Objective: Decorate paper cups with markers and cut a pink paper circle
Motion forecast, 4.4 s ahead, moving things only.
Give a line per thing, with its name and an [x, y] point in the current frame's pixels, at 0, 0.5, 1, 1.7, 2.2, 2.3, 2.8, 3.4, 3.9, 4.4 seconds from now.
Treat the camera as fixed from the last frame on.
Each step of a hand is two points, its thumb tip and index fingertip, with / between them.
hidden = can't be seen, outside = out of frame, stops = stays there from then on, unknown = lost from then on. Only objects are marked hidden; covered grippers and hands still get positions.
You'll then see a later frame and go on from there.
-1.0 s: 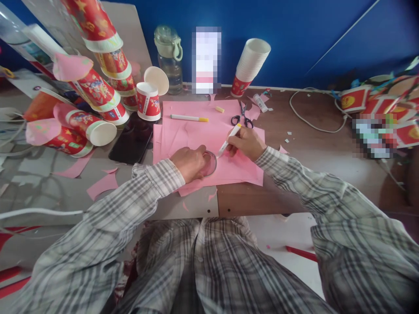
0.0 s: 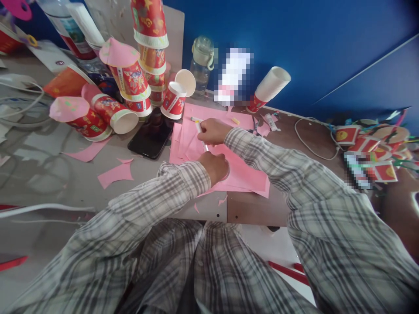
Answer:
white marker with yellow end: [201, 135] [189, 147] [264, 136] [217, 198] [204, 189] [202, 189] [208, 191] [272, 173] [266, 147] [252, 153]
clear round lid: [222, 168] [223, 168] [223, 169] [222, 169] [222, 168] [222, 167] [221, 167] [222, 170] [222, 168] [190, 133]
left hand: [211, 176]/[219, 168] [212, 176]/[219, 168] [210, 177]/[218, 164] [210, 174]/[223, 157] [225, 180]/[225, 155] [229, 180]/[225, 155] [215, 172]/[223, 154] [212, 179]/[223, 159] [211, 181]/[219, 163] [194, 146]/[185, 120]
right hand: [198, 141]/[203, 139] [190, 150]/[194, 149] [253, 135]/[252, 136] [217, 205]/[205, 198] [204, 190]/[198, 180] [201, 191]/[197, 181] [209, 199]/[203, 189] [261, 173]/[261, 167] [266, 145]/[256, 144] [251, 154]/[243, 150]

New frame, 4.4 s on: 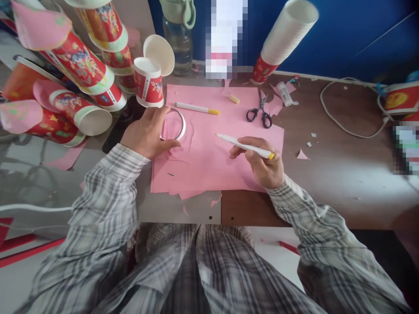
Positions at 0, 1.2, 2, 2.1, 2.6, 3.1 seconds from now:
white marker with yellow end: [245, 147] [223, 140] [242, 121] [244, 121] [236, 140] [243, 151]
left hand: [181, 140]/[168, 109] [192, 179]/[199, 138] [192, 179]/[199, 140] [194, 175]/[198, 137] [191, 150]/[193, 134] [195, 147]/[193, 134]
right hand: [242, 150]/[236, 142] [216, 143]/[217, 141] [230, 130]/[231, 118] [231, 135]/[234, 118] [224, 160]/[226, 139] [238, 159]/[228, 148]

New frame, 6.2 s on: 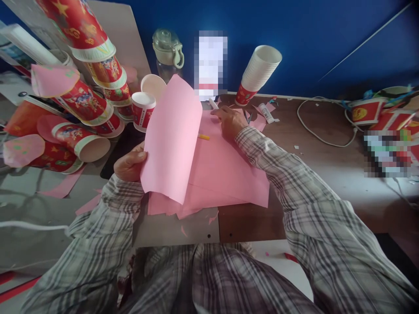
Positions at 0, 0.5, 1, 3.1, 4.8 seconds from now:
white marker with yellow end: [215, 106] [225, 124] [237, 140] [226, 125] hidden
pink paper sheet: [172, 140] [173, 141] [175, 142] [170, 136] [206, 115]
black-handled scissors: [247, 129] [247, 129] [247, 129] [267, 132] [287, 130]
yellow marker cap: hidden hidden [225, 124] [226, 111] hidden
right hand: [217, 120]/[210, 115] [222, 126]/[214, 123] [234, 147]/[230, 144] [265, 136]/[255, 138] [245, 141]/[257, 131]

